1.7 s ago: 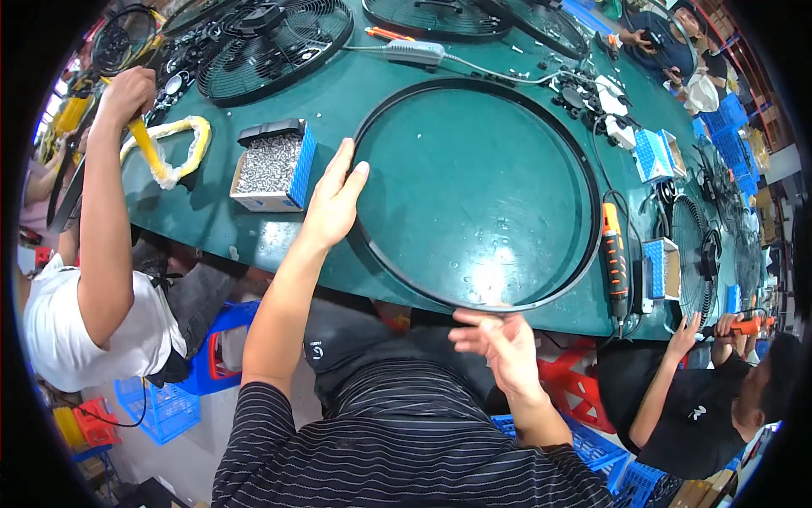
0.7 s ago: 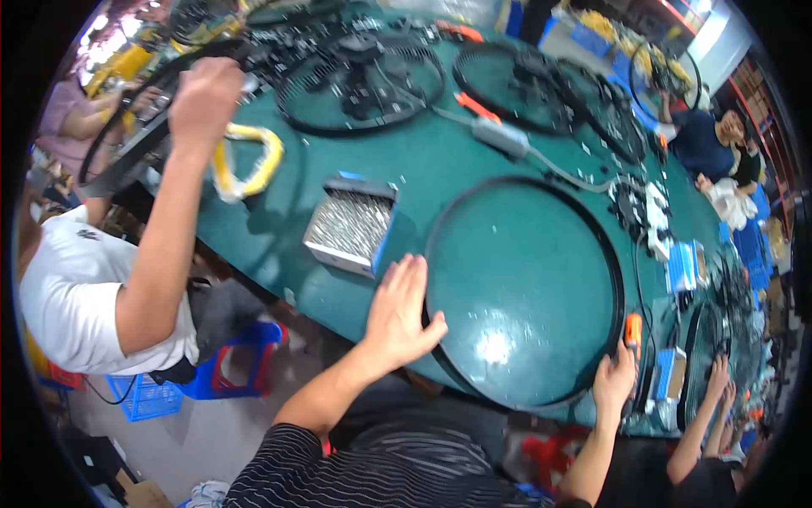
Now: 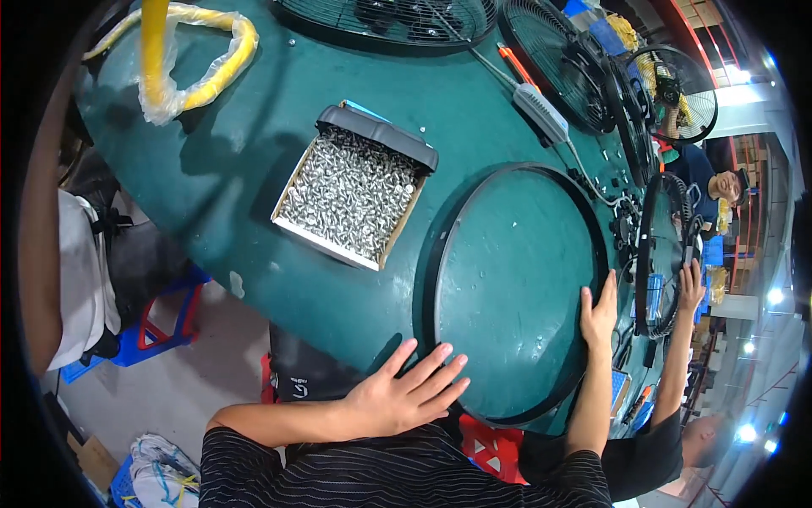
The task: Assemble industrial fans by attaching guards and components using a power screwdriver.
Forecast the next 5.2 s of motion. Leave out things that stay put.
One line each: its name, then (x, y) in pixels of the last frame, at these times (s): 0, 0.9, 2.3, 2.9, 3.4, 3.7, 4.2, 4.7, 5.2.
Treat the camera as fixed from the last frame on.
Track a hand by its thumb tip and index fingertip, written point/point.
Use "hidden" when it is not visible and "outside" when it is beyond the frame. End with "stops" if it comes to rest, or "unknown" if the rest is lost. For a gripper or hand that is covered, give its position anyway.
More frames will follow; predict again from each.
black fan guard with rim and motor: (666, 254) (666, 254) (666, 254) (623, 261) (627, 263) (659, 271) (567, 45) outside outside
left hand: (441, 415)/(461, 381) (410, 396)/(434, 365) (416, 344)/(415, 279) (402, 343)/(411, 296) (430, 347)/(429, 301) (438, 354)/(435, 309) (445, 350)/(440, 302) (437, 340)/(428, 294) (438, 355)/(435, 308)
right hand: (587, 290)/(613, 271) (675, 285)/(695, 285) (710, 386)/(716, 380) (646, 236)/(676, 234) (649, 254)/(670, 249) (681, 263)/(709, 257) (613, 9)/outside outside outside

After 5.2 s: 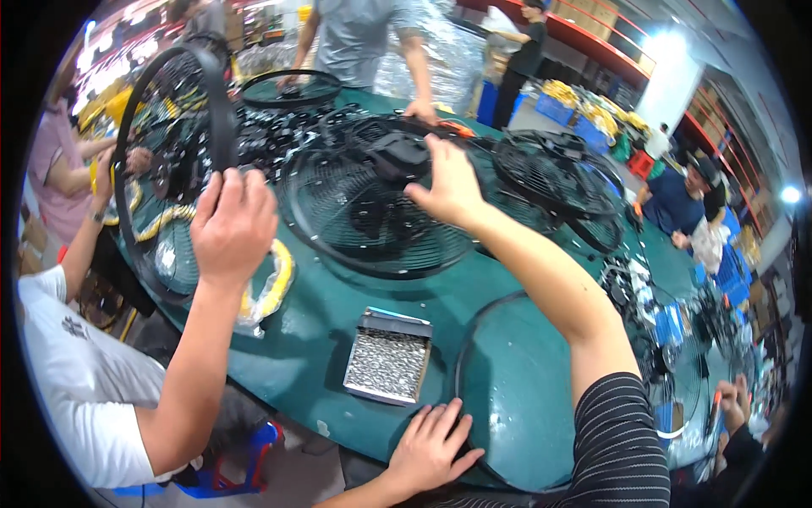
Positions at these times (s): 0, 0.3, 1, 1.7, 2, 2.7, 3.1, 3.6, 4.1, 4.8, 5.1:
black wire fan guard with motor: hidden (617, 345) (617, 345) (714, 331) (722, 316) (558, 371) (579, 376) (549, 384) (542, 392) (538, 384) (537, 380)
left hand: (479, 450)/(467, 418) (456, 442)/(449, 410) (439, 431)/(443, 403) (473, 433)/(467, 395) (561, 396)/(535, 331) outside/(563, 428) (541, 497)/(539, 417) (465, 429)/(457, 392) (466, 438)/(460, 401) (459, 431)/(457, 395) (486, 385)/(463, 354)
right hand: (412, 189)/(433, 137) (497, 357)/(507, 299) (649, 436)/(675, 414) (722, 367)/(726, 385) unknown

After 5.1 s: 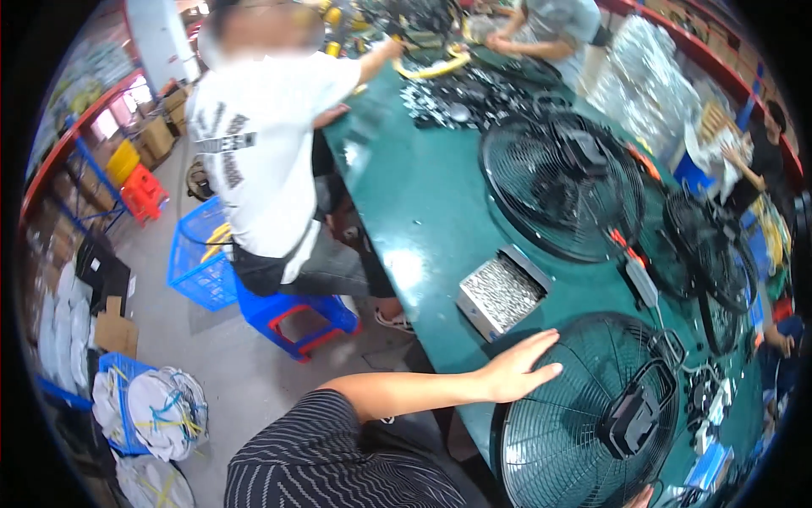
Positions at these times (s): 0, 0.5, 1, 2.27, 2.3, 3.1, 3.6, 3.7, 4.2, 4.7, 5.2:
orange and black power screwdriver: outside outside outside outside outside (616, 506) outside hidden outside hidden hidden
left hand: (555, 371)/(555, 336) (576, 361)/(574, 327) (532, 300)/(541, 283) (478, 262)/(486, 244) (476, 261)/(484, 244) (472, 270)/(468, 244) (462, 247)/(467, 237) (461, 243)/(464, 235) (513, 291)/(509, 290) (527, 487)/(534, 481) (542, 480)/(548, 478)
right hand: (638, 497)/(650, 488) (618, 504)/(632, 493) outside/(617, 494) outside/(591, 507) outside/(590, 507) outside outside outside outside unknown

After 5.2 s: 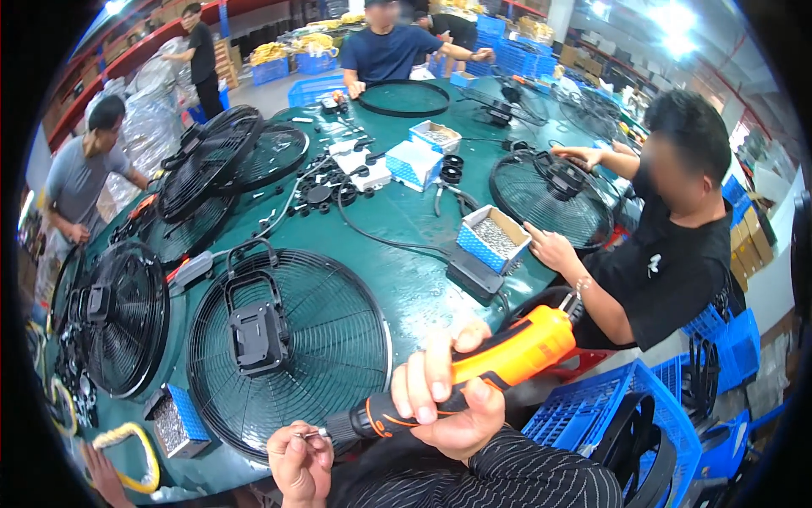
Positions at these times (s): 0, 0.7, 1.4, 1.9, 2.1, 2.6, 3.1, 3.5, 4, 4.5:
orange and black power screwdriver: (457, 377) (447, 402) (480, 367) (494, 340) (491, 310) (404, 256) (398, 264) (374, 267) (363, 275) (437, 290)
small silver screw: (304, 436) (337, 409) (364, 396) (375, 379) (374, 339) (378, 314) hidden hidden hidden hidden
left hand: (293, 442)/(299, 430) (324, 420)/(337, 403) (363, 406)/(359, 394) (366, 387)/(370, 373) (373, 358)/(377, 344) (365, 319)/(384, 305) (378, 312)/(383, 307) (380, 315)/(383, 314) (382, 313)/(394, 311) (295, 345)/(295, 312)
right hand: (481, 391)/(476, 336) (508, 397)/(493, 354) (558, 349)/(542, 314) (582, 308)/(561, 265) (564, 285)/(559, 242) (411, 227)/(388, 200) (402, 247)/(387, 217) (361, 264)/(350, 222) (385, 287)/(345, 266) (459, 279)/(433, 238)

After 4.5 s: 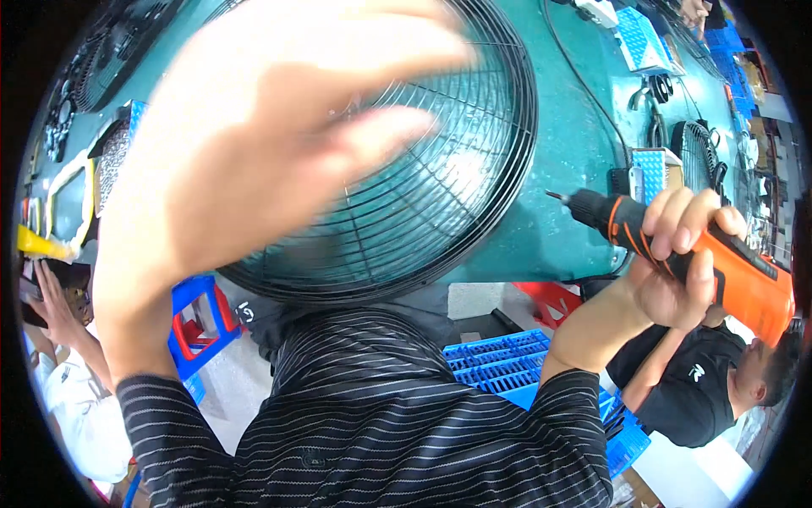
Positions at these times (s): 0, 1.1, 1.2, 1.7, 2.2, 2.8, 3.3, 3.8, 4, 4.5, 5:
orange and black power screwdriver: (685, 254) (648, 209) (659, 227) (629, 456) (543, 463) (539, 413) (566, 377) (542, 333) (514, 332) (483, 385) (483, 404)
small silver screw: hidden hidden hidden (301, 312) (346, 359) (378, 349) (417, 287) (388, 283) (370, 286) hidden hidden
left hand: (392, 104)/(439, 48) (131, 166)/(128, 160) (122, 177)/(118, 172) (281, 313)/(286, 310) (326, 359)/(341, 348) (367, 351)/(379, 341) (434, 273)/(418, 238) (424, 286)/(404, 230) (388, 294)/(363, 225) (392, 292)/(374, 234) (392, 291)/(377, 231)
right hand: (705, 270)/(732, 202) (641, 180)/(667, 163) (650, 196)/(685, 182) (622, 473)/(693, 417) (610, 500)/(657, 452) (603, 463)/(647, 403) (572, 445)/(634, 403) (561, 404)/(610, 309) (528, 404)/(566, 283) (472, 436)/(528, 393) (461, 448)/(450, 433)

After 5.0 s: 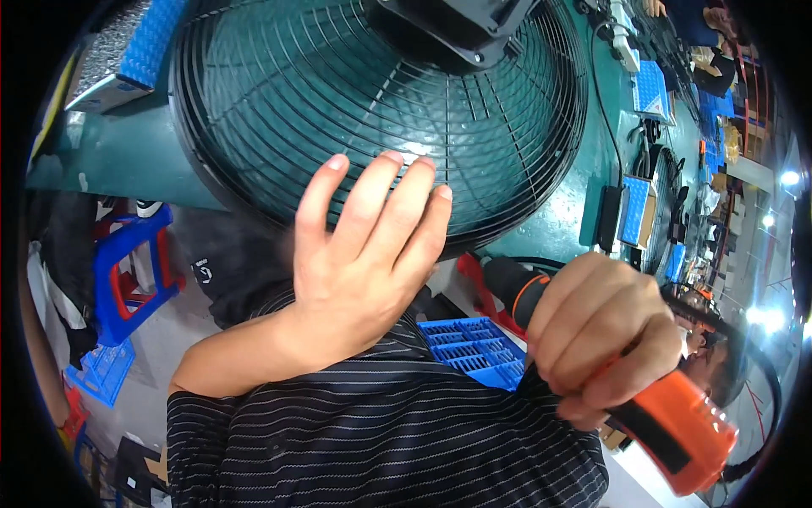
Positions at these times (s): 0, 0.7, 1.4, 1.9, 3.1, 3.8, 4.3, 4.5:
black fan rim ring: (378, 99) (378, 99) (378, 99) (378, 99) (378, 99) (378, 99) (378, 99) (356, 67)
black wire fan guard with motor: (387, 91) (387, 91) (387, 91) (387, 91) (387, 91) (387, 91) (387, 91) (365, 56)
orange and black power screwdriver: (606, 362) (671, 253) (683, 298) (605, 389) (560, 411) (349, 452) (578, 368) (609, 301)
small silver screw: hidden hidden hidden (360, 319) (339, 339) (253, 266) hidden hidden
left hand: (417, 264)/(445, 197) (146, 57)/(139, 49) (127, 36)/(131, 27) (339, 324)/(368, 309) (323, 347)/(339, 333) (303, 277)/(286, 248) (258, 265)/(178, 174) (264, 251)/(185, 85)
right hand: (567, 411)/(598, 387) (699, 261)/(712, 224) (703, 321)/(734, 260) (662, 432)/(710, 344) (617, 461)/(693, 379) outside (625, 425)/(687, 348) (688, 318)/(703, 242)

